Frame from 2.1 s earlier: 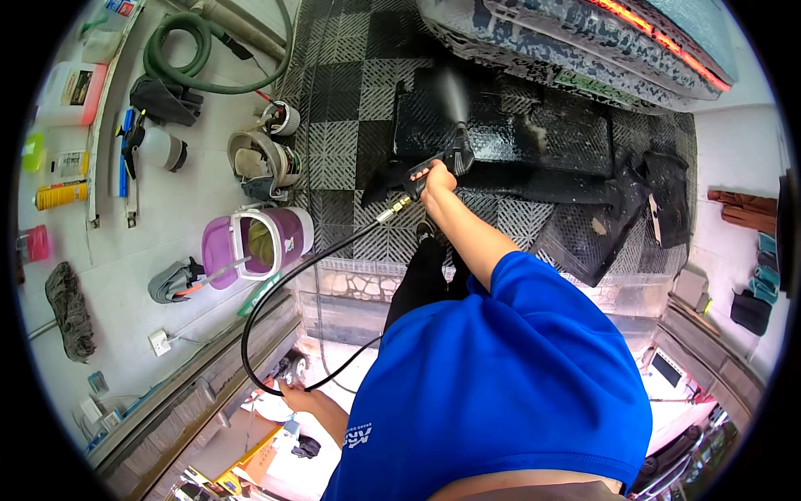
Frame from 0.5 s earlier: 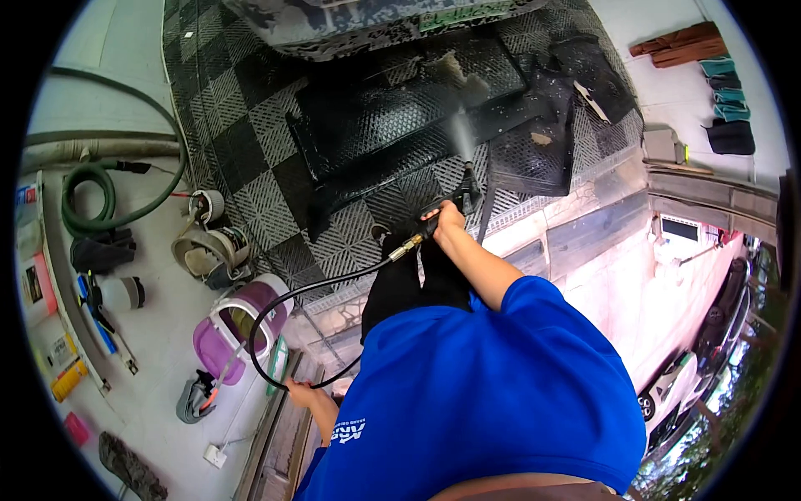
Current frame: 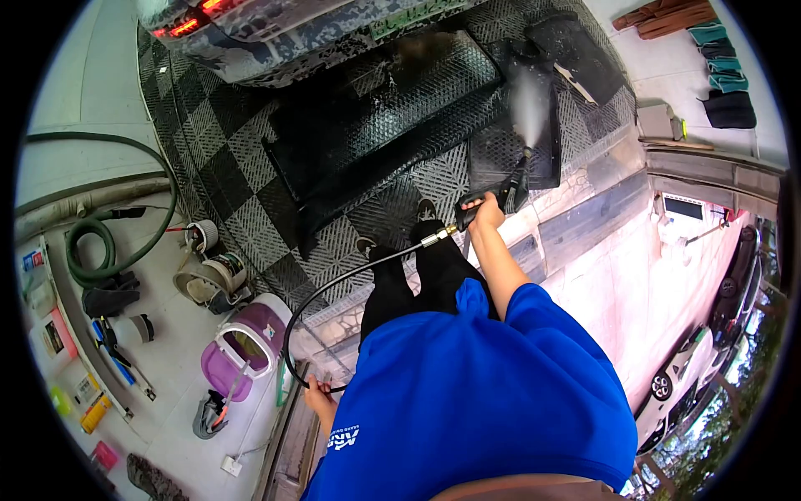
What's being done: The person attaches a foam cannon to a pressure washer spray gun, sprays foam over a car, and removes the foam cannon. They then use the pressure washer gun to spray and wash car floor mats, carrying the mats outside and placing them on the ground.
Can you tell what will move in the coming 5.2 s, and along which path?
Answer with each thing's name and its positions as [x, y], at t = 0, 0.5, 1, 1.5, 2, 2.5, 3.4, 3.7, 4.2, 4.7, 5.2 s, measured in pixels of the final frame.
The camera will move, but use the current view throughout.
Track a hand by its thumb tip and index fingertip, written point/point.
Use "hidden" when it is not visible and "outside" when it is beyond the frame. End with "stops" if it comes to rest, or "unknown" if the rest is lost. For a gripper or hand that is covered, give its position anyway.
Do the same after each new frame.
black pressure washer spray gun: [507, 197] [446, 183] [457, 171] [432, 173] [403, 165] [383, 134] [382, 123] [400, 151] [454, 134] [455, 117] [449, 120]
black pressure washer hose: [290, 328] [353, 317] [399, 193] [394, 186] [363, 252] [357, 231] [348, 221] [366, 242] [383, 229] [386, 216] [375, 206]
long black car floor mat with beige underside: [388, 125] [388, 125] [385, 122] [382, 133] [364, 155] [359, 161] [355, 154] [364, 150] [370, 146] stops
left hand: [310, 372]/[316, 380] [306, 336]/[310, 326] [375, 176]/[380, 182] [371, 167]/[373, 170] [351, 210]/[352, 213] [348, 211]/[350, 215] [343, 204]/[345, 207] stops
right hand: [484, 189]/[481, 195] [434, 191]/[434, 201] [444, 185]/[439, 192] [420, 187]/[419, 198] [393, 179]/[394, 186] [374, 142]/[374, 149] [371, 131]/[371, 136] [391, 157]/[391, 162] [444, 138]/[442, 143] [445, 120]/[443, 125] [436, 122]/[433, 127]

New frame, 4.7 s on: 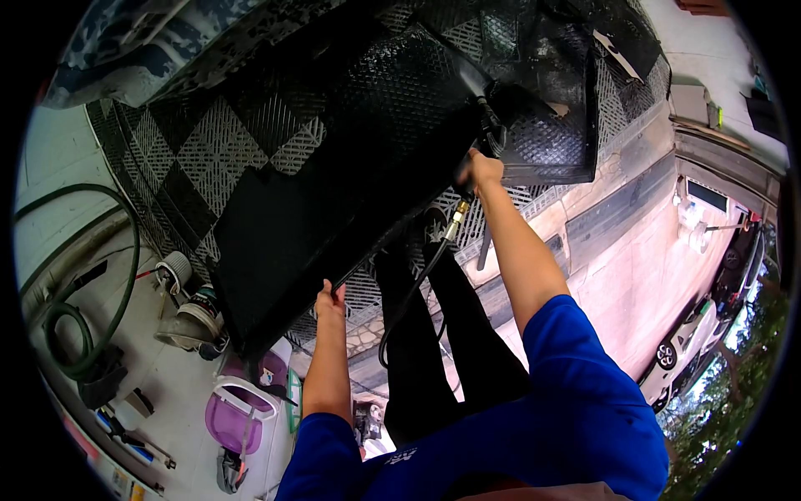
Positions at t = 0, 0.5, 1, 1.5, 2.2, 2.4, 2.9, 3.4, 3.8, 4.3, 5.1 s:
black pressure washer spray gun: [489, 142] [485, 162] [491, 193] [415, 253] [417, 244] [435, 232] [428, 205] [503, 206] [631, 363] [540, 444] [561, 434]
black pressure washer hose: [390, 323] [374, 333] [354, 359] [386, 426] [385, 434] [388, 429] [381, 408] [391, 429] [448, 467] [531, 480] [532, 466]
long black car floor mat with beige underside: [350, 182] [350, 177] [346, 186] [342, 220] [340, 230] [341, 233] [342, 237] [353, 244] [373, 254] [500, 370] [669, 400]
left hand: [325, 275]/[327, 274] [322, 278]/[324, 277] [321, 289]/[321, 286] [330, 293]/[333, 294] [330, 306]/[335, 307] [334, 312]/[337, 313] [340, 317]/[343, 318] [334, 335]/[337, 335] [262, 373]/[272, 369] [312, 491]/[327, 478] [659, 436]/[665, 426]
right hand: [472, 145]/[470, 157] [462, 163]/[459, 177] [456, 199]/[450, 212] [399, 268]/[401, 277] [396, 266]/[396, 277] [410, 257]/[408, 271] [402, 231]/[402, 252] [467, 230]/[465, 249] [608, 372]/[595, 377] [543, 434]/[538, 435] [567, 428]/[567, 428]

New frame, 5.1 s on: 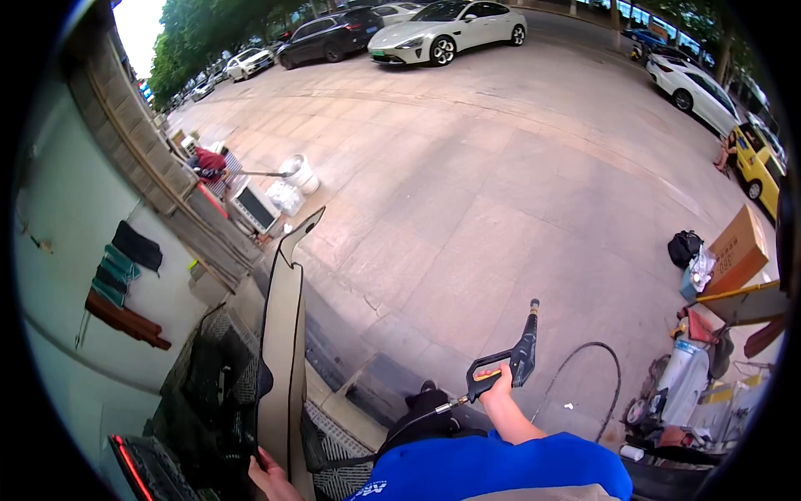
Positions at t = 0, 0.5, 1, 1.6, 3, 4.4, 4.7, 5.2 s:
black pressure washer spray gun: [519, 357] [573, 252] [616, 165] [643, 119] [620, 78] [639, 77] [631, 112] [626, 103]
black pressure washer hose: [611, 353] [617, 273] [641, 200] [593, 117] [595, 41] [636, 72] [617, 106] [613, 110]
long black car floor mat with beige underside: [278, 369] [361, 203] [472, 91] [546, 39] [619, 56] [628, 65] [621, 106] [593, 169]
left hand: [260, 453]/[256, 445] [329, 212]/[334, 216] [444, 61]/[442, 63] [542, 22]/[541, 23] [617, 53]/[615, 53] [635, 69]/[634, 69] [622, 112]/[623, 113] [592, 124]/[587, 124]
right hand: [501, 360]/[496, 368] [559, 251]/[555, 253] [606, 164]/[603, 165] [635, 119]/[633, 120] [618, 79]/[618, 80] [636, 76]/[636, 76] [626, 111]/[626, 112] [621, 106]/[621, 106]

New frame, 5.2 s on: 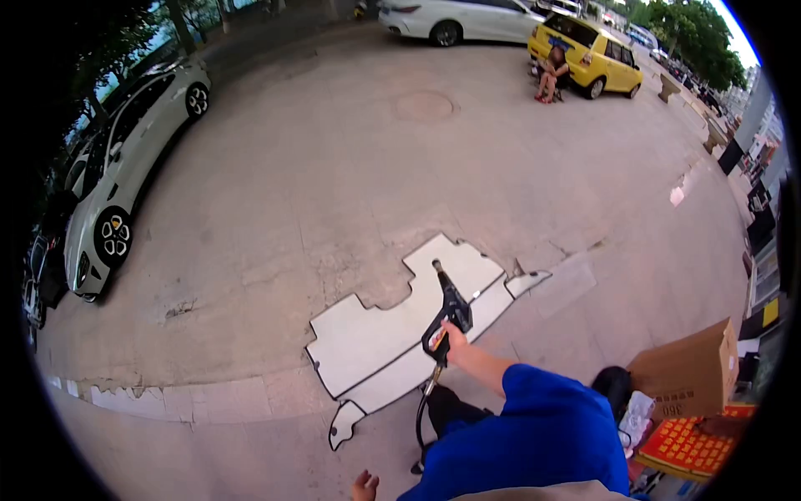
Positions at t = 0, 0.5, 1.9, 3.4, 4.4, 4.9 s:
black pressure washer spray gun: [452, 312] outside hidden hidden hidden hidden
black pressure washer hose: [419, 426] outside hidden hidden hidden hidden
left hand: [382, 495]/[368, 488] outside unknown
right hand: [435, 344]/[437, 354] outside unknown

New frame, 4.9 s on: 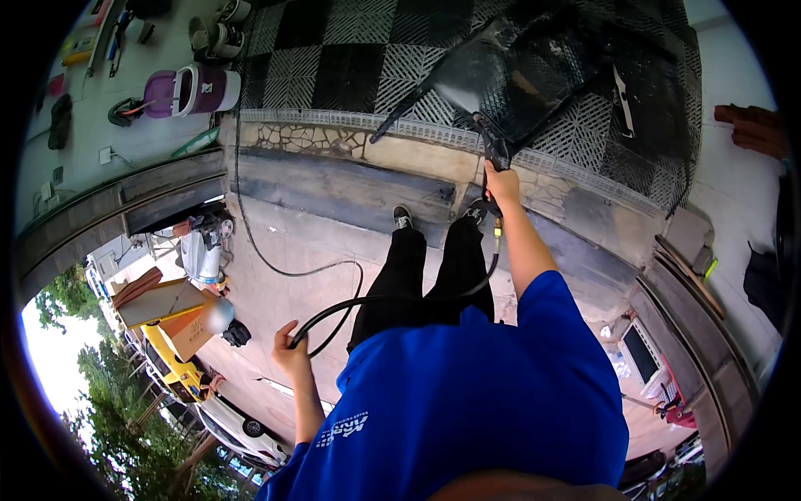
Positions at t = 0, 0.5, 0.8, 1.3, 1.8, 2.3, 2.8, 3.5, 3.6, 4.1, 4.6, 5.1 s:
black pressure washer spray gun: [494, 144] [479, 152] [480, 162] [525, 190] [489, 150] [489, 96] [508, 116] [522, 94] [518, 85] [442, 63] [443, 49] [432, 60]
black pressure washer hose: [328, 312] [289, 318] [288, 323] [307, 308] [302, 310] [319, 220] [455, 116] [354, 73] [331, 71] [278, 94] [275, 102] [289, 114]
black quilted car floor mat with worn patch: [511, 78] [511, 78] [511, 78] [511, 78] [511, 78] [511, 78] [507, 91] [508, 72] [494, 70] [461, 79] [471, 86] [471, 97]
left hand: [303, 331]/[294, 320] [277, 356]/[269, 350] [278, 354]/[272, 348] [297, 337]/[291, 330] [293, 326]/[292, 321] [275, 238]/[276, 225] [457, 94]/[454, 99] [457, 54]/[457, 58] [446, 55]/[447, 56] [415, 83]/[413, 83] [427, 90]/[424, 92] [423, 100]/[420, 103]
right hand: [487, 161]/[490, 179] [469, 146]/[463, 161] [468, 160]/[461, 173] [510, 186]/[504, 196] [475, 150]/[471, 162] [480, 94]/[474, 105] [500, 122]/[495, 124] [512, 103]/[504, 105] [508, 92]/[500, 97] [432, 72]/[431, 80] [431, 59]/[432, 66] [424, 67]/[427, 73]

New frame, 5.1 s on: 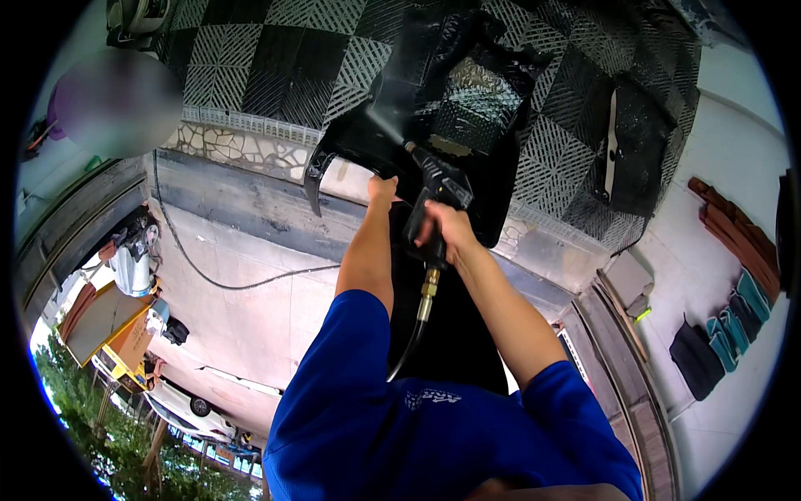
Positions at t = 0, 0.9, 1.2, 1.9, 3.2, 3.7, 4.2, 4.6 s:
black pressure washer spray gun: [442, 188] [470, 175] [492, 173] [517, 256] [536, 257] [471, 264] [572, 328] [628, 310]
black pressure washer hose: [238, 288] [216, 334] [213, 372] [229, 373] [206, 417] [203, 415] [254, 437] [492, 347]
black quilted car floor mat with worn patch: [441, 125] [442, 114] [437, 120] [446, 110] [432, 98] [416, 102] [359, 165] [357, 280]
left hand: [397, 173]/[391, 171] [410, 166]/[400, 163] [415, 187]/[404, 180] [425, 155]/[420, 156] [401, 175]/[396, 174] [385, 174]/[381, 172] [346, 290]/[339, 277] [405, 415]/[398, 404]
right hand: [428, 199]/[432, 211] [447, 187]/[448, 204] [464, 187]/[462, 206] [497, 259]/[492, 272] [503, 258]/[492, 274] [449, 262]/[445, 279] [551, 323]/[543, 335] [617, 300]/[606, 312]

